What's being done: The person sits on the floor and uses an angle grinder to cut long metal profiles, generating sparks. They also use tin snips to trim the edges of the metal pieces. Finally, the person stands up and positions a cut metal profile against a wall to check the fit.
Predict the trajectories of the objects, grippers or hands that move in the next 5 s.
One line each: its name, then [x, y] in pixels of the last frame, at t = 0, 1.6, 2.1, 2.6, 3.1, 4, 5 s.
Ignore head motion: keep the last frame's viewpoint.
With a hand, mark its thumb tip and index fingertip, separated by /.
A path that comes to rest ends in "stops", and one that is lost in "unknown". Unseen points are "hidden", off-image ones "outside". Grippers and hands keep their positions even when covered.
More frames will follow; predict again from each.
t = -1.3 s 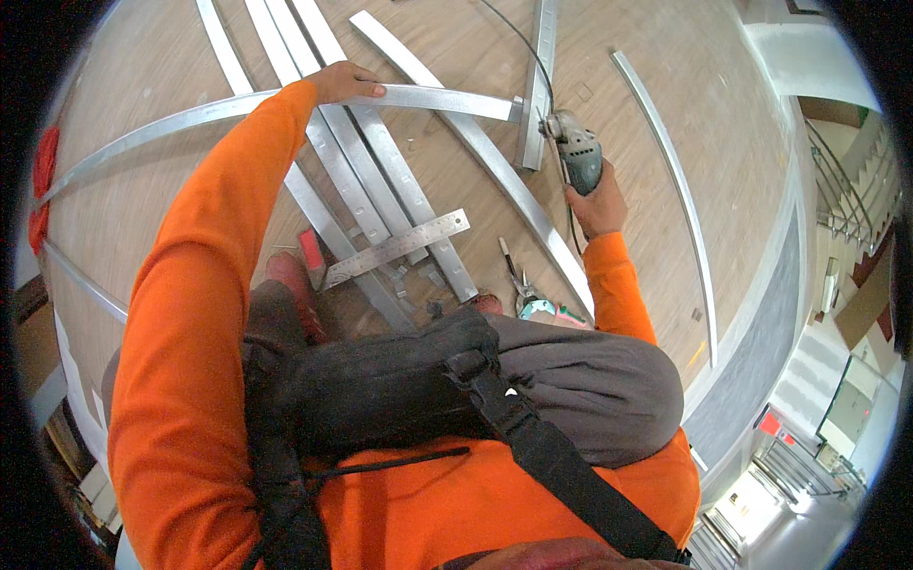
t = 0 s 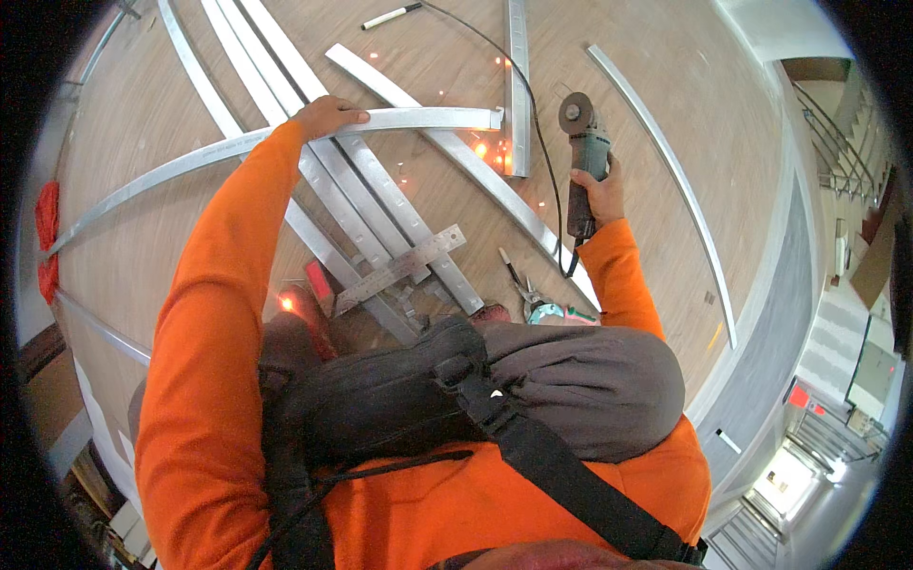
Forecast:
long silver metal profile: [264, 138] [293, 136] [290, 131] [279, 137] [279, 139] [257, 159] [119, 234]
teal angle grinder: [586, 160] [612, 185] [612, 185] [612, 185] [612, 185] [612, 185] hidden
left hand: [366, 117]/[356, 115] [355, 135]/[347, 117] [356, 137]/[348, 119] [352, 142]/[344, 121] [354, 139]/[345, 120] [337, 160]/[339, 114] [113, 253]/[140, 229]
right hand: [573, 169]/[603, 150] [513, 143]/[502, 133] [508, 131]/[516, 134] [491, 139]/[497, 141] [507, 129]/[506, 123] [518, 103]/[521, 77] [545, 199]/[502, 125]

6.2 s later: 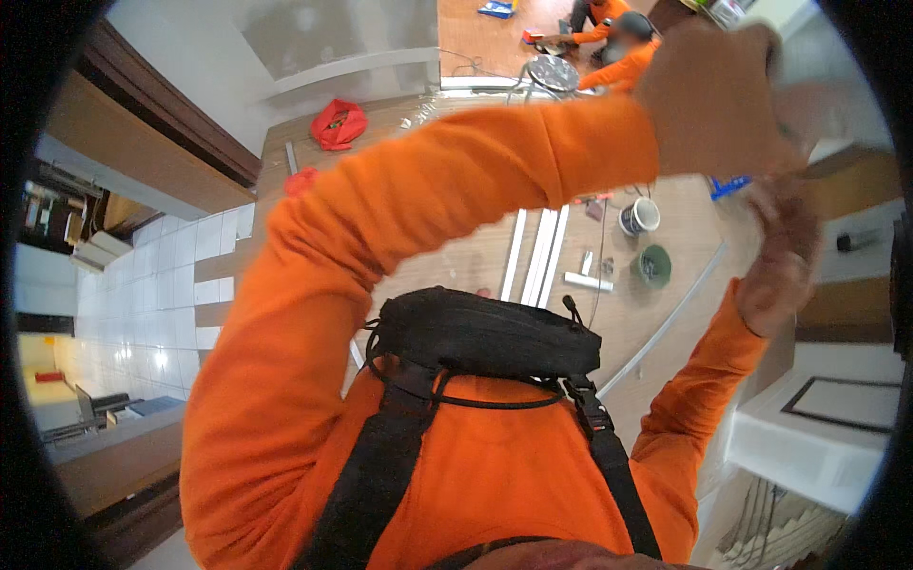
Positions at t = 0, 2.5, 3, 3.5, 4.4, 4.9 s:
long silver metal profile: [827, 114] outside outside outside outside hidden
left hand: [773, 151]/[742, 81] outside outside outside outside outside

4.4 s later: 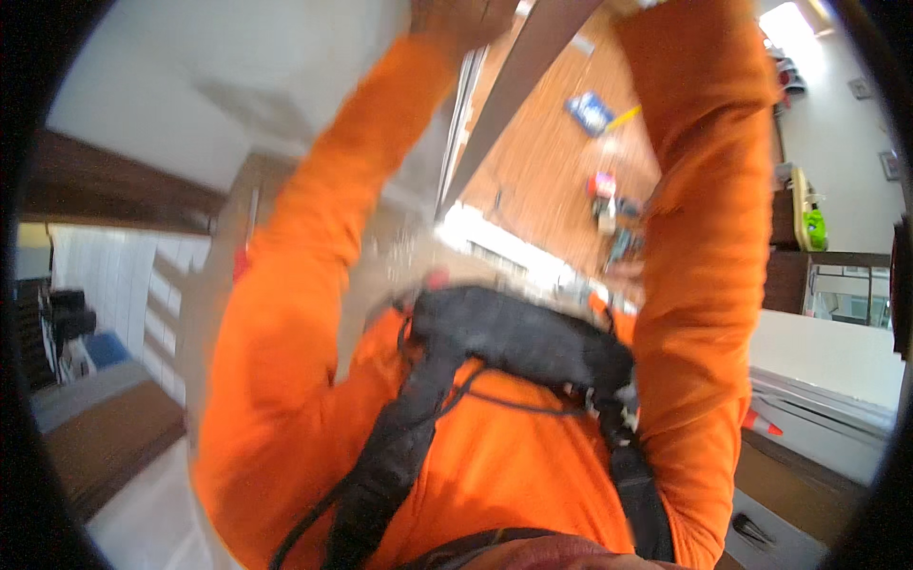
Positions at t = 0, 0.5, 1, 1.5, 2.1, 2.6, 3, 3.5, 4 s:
left hand: outside outside outside outside outside outside outside outside [536, 19]/outside

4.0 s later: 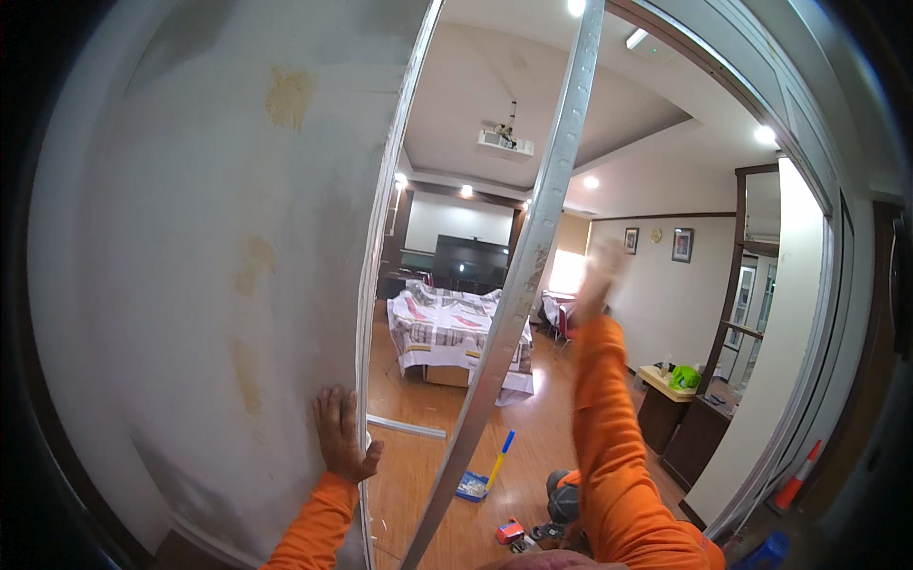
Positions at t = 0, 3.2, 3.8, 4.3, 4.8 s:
long silver metal profile: [519, 292] [327, 472] [330, 536] outside outside
left hand: [382, 443]/[350, 396] [330, 416]/[310, 388] outside unknown
right hand: [617, 236]/[599, 222] outside [411, 559]/outside outside outside

